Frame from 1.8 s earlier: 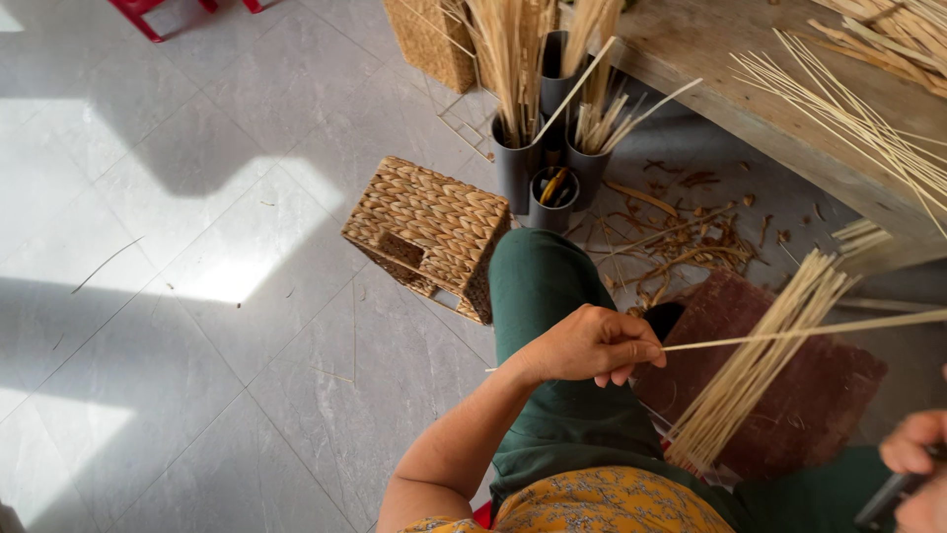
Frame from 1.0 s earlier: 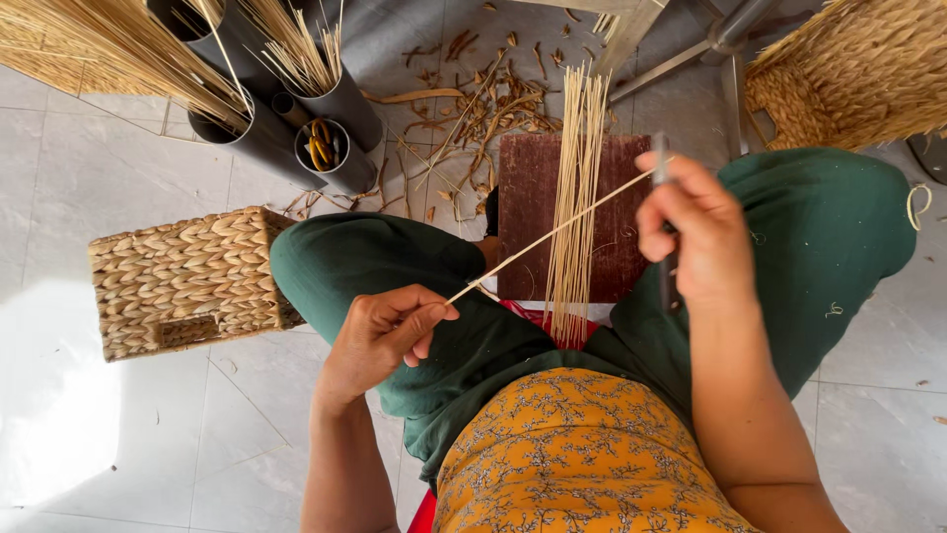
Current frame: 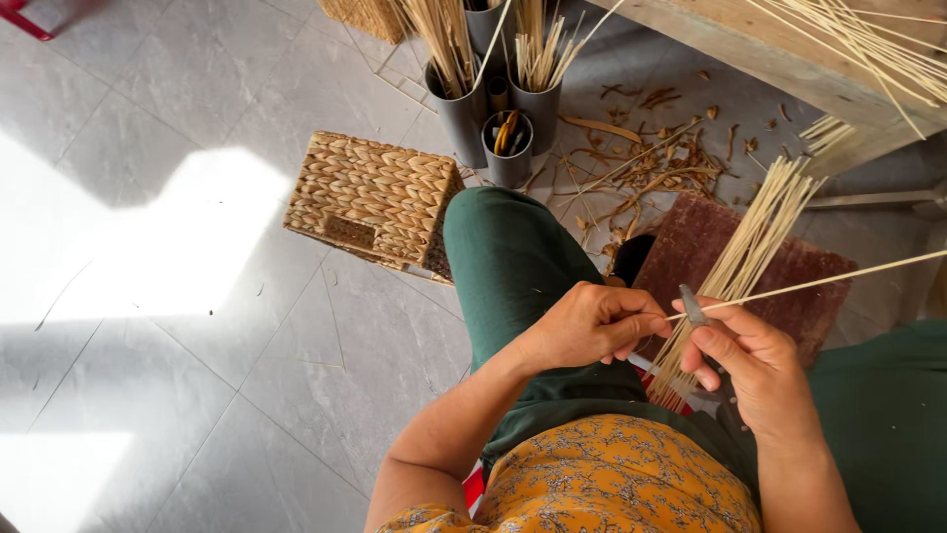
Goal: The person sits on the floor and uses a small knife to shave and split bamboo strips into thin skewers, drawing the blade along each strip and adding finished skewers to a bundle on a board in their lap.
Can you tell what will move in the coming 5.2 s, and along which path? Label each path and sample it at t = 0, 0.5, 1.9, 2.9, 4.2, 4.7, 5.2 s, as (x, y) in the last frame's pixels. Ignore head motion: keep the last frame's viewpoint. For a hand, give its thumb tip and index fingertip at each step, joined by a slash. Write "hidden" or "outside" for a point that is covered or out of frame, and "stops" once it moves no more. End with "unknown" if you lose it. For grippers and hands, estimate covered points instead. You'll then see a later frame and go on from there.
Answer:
small black-handled knife: (713, 349) (790, 354) (650, 387) hidden outside (761, 228) outside
thin bamboo strip: (806, 284) (788, 274) (727, 237) (576, 223) (652, 258) (734, 213) (679, 250)
left hand: (659, 319)/(666, 332) (616, 318)/(623, 332) (617, 298)/(634, 309) (580, 220)/(593, 226) (628, 285)/(634, 297) (707, 239)/(714, 250) (662, 262)/(664, 277)
right hand: (703, 331)/(683, 309) (790, 323)/(780, 285) (639, 384)/(612, 351) (599, 460)/(560, 441) outside/(945, 115) (762, 224)/(726, 203) outside/(936, 98)

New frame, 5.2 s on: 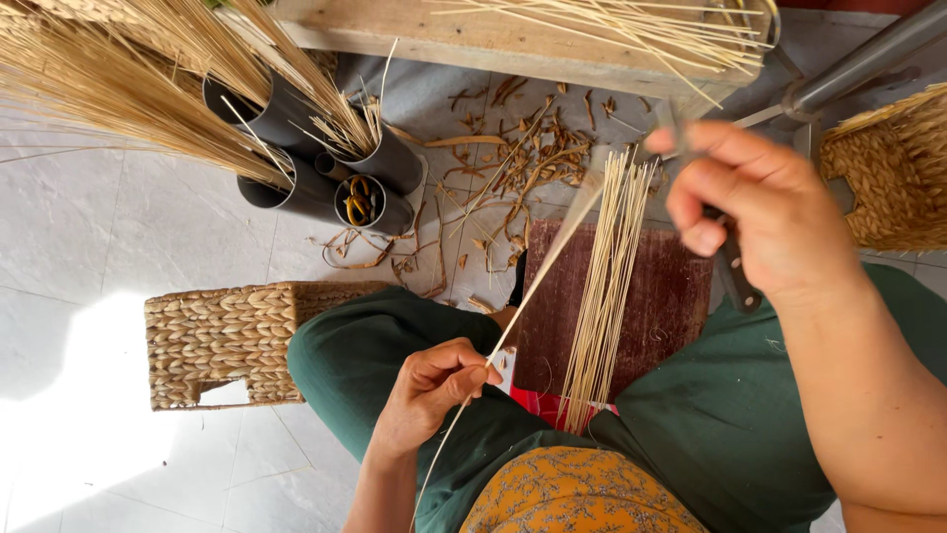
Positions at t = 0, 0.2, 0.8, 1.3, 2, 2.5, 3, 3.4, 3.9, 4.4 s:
small black-handled knife: (710, 210) (667, 279) (617, 317) (744, 212) (644, 269) (646, 265) (588, 284) (653, 267) (789, 181) (582, 282)
thin bamboo strip: (500, 343) (508, 299) (534, 333) (459, 284) (592, 225) (655, 162) (655, 168) (639, 200) (535, 213) (604, 205)
left hand: (485, 366)/(495, 377) (498, 337)/(511, 344) (530, 335)/(543, 346) (457, 293)/(470, 282) (548, 290)/(553, 261) (542, 301)/(552, 286) (529, 322)/(539, 309) (503, 343)/(510, 333) (449, 351)/(459, 342) (505, 342)/(514, 327)
right hand: (689, 172)/(655, 149) (640, 241)/(602, 198) (595, 292)/(558, 275) (746, 171)/(714, 144) (620, 244)/(592, 211) (621, 240)/(591, 207) (586, 283)/(558, 267) (636, 238)/(604, 225) (775, 140)/(751, 109) (574, 284)/(544, 263)

